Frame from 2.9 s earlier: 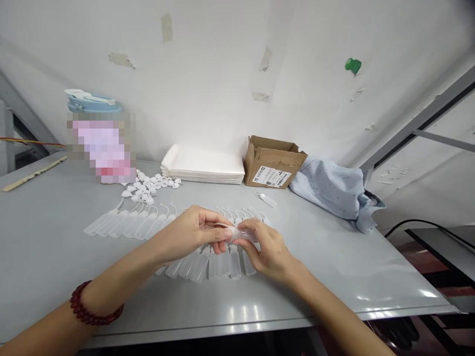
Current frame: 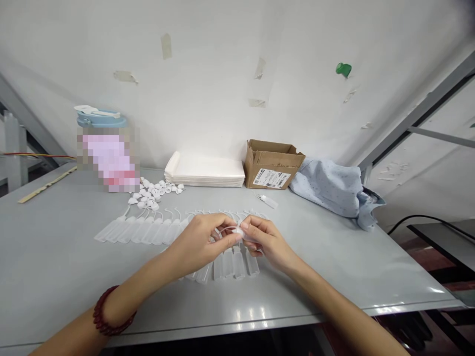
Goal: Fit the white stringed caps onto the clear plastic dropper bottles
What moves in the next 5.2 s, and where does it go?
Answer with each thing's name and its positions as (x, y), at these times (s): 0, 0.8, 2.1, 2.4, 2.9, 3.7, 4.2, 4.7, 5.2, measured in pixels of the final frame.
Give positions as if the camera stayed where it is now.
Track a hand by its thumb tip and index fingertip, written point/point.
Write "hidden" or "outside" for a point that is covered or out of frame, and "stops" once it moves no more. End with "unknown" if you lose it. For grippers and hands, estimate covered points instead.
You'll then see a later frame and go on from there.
clear plastic dropper bottle: (248, 234) (244, 239) (246, 227) (246, 226) (246, 227) (250, 232) (280, 191) (271, 200) (269, 196)
white stringed cap: (239, 232) (236, 238) (234, 225) (234, 227) (237, 228) (241, 232) (275, 184) (263, 195) (260, 193)
left hand: (240, 236)/(238, 236) (240, 239)/(238, 239) (235, 223)/(226, 240) (237, 225)/(228, 245) (237, 230)/(232, 238) (241, 236)/(237, 245) (155, 193)/(159, 194) (155, 204)/(158, 209) (164, 193)/(161, 198)
right hand: (242, 224)/(249, 236) (240, 224)/(246, 241) (242, 229)/(239, 225) (247, 228)/(239, 227) (248, 218)/(252, 234) (249, 221)/(255, 239) (280, 189)/(277, 190) (273, 205)/(273, 198) (272, 205)/(272, 198)

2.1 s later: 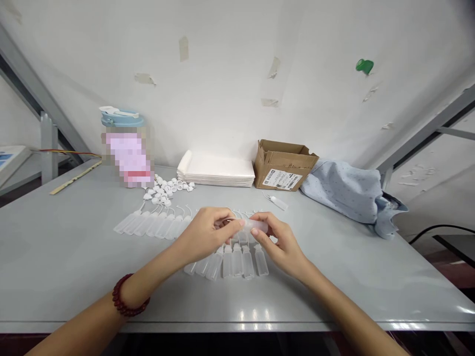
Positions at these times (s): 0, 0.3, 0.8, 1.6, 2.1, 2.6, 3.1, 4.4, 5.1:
clear plastic dropper bottle: (258, 226) (258, 226) (257, 226) (261, 231) (291, 192) (281, 201) stops
white stringed cap: (246, 223) (245, 226) (247, 227) (252, 231) (286, 185) (273, 196) stops
clear plastic dropper bottle: hidden hidden hidden hidden (281, 232) (281, 232) (281, 232) (290, 205) (260, 217)
white stringed cap: hidden hidden hidden hidden hidden hidden (175, 188) (201, 199) (234, 219)
left hand: (246, 222)/(236, 238) (247, 224)/(237, 243) (247, 230)/(242, 237) (251, 235)/(246, 244) (168, 189)/(171, 191) (167, 200)/(170, 205) (176, 190)/(173, 194) (204, 192)/(198, 199) (236, 211)/(232, 218)
right hand: (252, 229)/(248, 224) (257, 227)/(249, 227) (258, 218)/(262, 234) (260, 221)/(265, 239) (290, 191)/(287, 191) (282, 206)/(282, 199) (282, 206)/(281, 199) (290, 215)/(285, 195) (258, 224)/(253, 209)

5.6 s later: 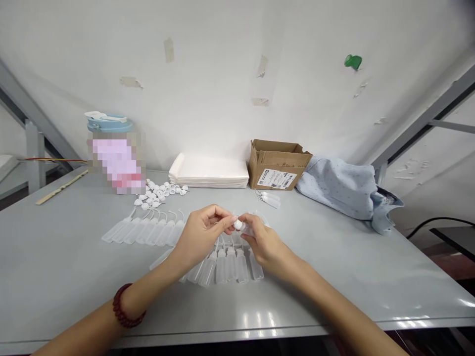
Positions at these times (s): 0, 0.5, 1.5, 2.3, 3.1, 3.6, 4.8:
clear plastic dropper bottle: (246, 228) (245, 231) (254, 234) (247, 228) (247, 228) (259, 220) (278, 200)
white stringed cap: (237, 224) (236, 228) (240, 229) (234, 225) (233, 228) (249, 213) (267, 195)
left hand: (237, 216)/(234, 223) (240, 226)/(233, 229) (237, 229)/(233, 217) (237, 221)/(232, 240) (233, 231)/(233, 238) (182, 187)/(183, 196) (165, 193)/(164, 194)
right hand: (247, 235)/(236, 221) (246, 237)/(236, 220) (241, 238)/(251, 232) (250, 230)/(242, 220) (247, 231)/(240, 227) (257, 215)/(252, 224) (280, 205)/(277, 201)

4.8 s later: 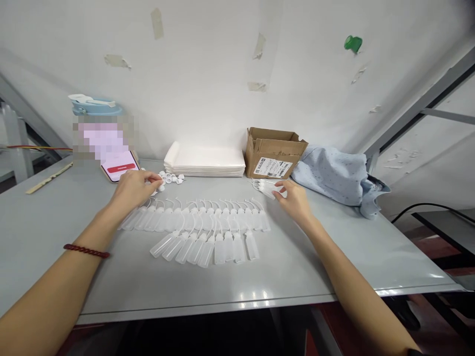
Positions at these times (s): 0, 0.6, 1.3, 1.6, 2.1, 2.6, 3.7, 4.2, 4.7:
clear plastic dropper bottle: (264, 222) (265, 220) (271, 198) (253, 211) (242, 220) (239, 216) (240, 221) (239, 218) (243, 216)
white stringed cap: hidden (163, 185) (186, 181) (222, 206) (229, 207) stops
left hand: (162, 182)/(160, 183) (164, 186)/(159, 184) (188, 182)/(187, 180) (225, 206)/(226, 204) (233, 209)/(233, 204) (231, 208)/(231, 205) (229, 209)/(231, 211) stops
right hand: (275, 192)/(273, 189) (271, 229)/(264, 213) (270, 213)/(263, 190) (254, 224)/(243, 199) (245, 231)/(230, 204) (245, 225)/(229, 200) (253, 224)/(227, 206) (258, 221)/(228, 206) (259, 220)/(234, 205)

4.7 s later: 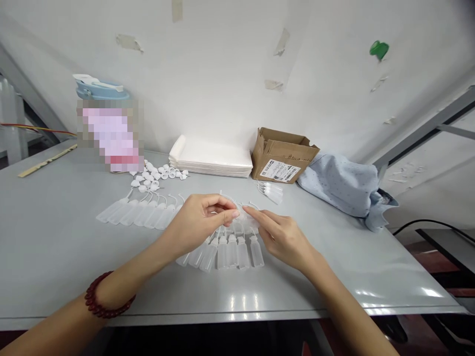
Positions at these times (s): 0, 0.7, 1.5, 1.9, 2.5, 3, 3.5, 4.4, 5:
clear plastic dropper bottle: (249, 220) (256, 221) (256, 226) (262, 224) (254, 227) (257, 232) (252, 223) stops
white stringed cap: (238, 213) (244, 214) (246, 223) (251, 221) (245, 224) (247, 232) (238, 220) stops
left hand: (241, 212)/(238, 215) (247, 217)/(242, 213) (248, 227)/(248, 218) (250, 224)/(249, 225) (248, 224)/(239, 240) (241, 237)/(237, 245) (240, 216)/(226, 241) (239, 212)/(230, 238) (239, 224)/(234, 241)
right hand: (267, 225)/(244, 208) (254, 227)/(244, 214) (250, 221)/(246, 233) (252, 224)/(244, 232) (248, 223)/(246, 239) (249, 215)/(256, 242) (250, 229)/(245, 221) (253, 229)/(246, 217) (248, 225)/(242, 234)

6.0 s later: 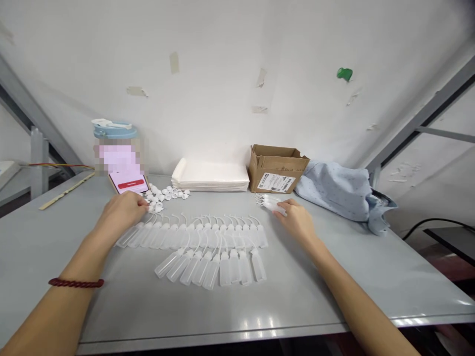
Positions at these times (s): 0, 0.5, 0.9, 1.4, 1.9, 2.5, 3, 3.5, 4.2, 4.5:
clear plastic dropper bottle: (263, 236) (263, 236) (263, 236) (266, 236) (268, 213) (249, 220) (266, 208) (268, 207) (269, 207) (264, 211)
white stringed cap: hidden hidden (153, 201) (174, 197) (199, 206) (223, 216) (234, 212) hidden hidden hidden
left hand: (148, 206)/(147, 211) (147, 205)/(147, 206) (152, 200)/(147, 202) (174, 197)/(173, 199) (195, 203)/(194, 207) (220, 211)/(219, 216) (239, 210)/(234, 215) (252, 219)/(244, 220) (251, 216)/(245, 215) (242, 207)/(234, 207)
right hand: (277, 211)/(276, 208) (275, 213)/(275, 210) (269, 232)/(265, 215) (263, 252)/(256, 227) (263, 223)/(258, 200) (254, 228)/(248, 215) (264, 213)/(259, 199) (267, 212)/(261, 199) (267, 211)/(261, 198) (263, 216)/(257, 202)

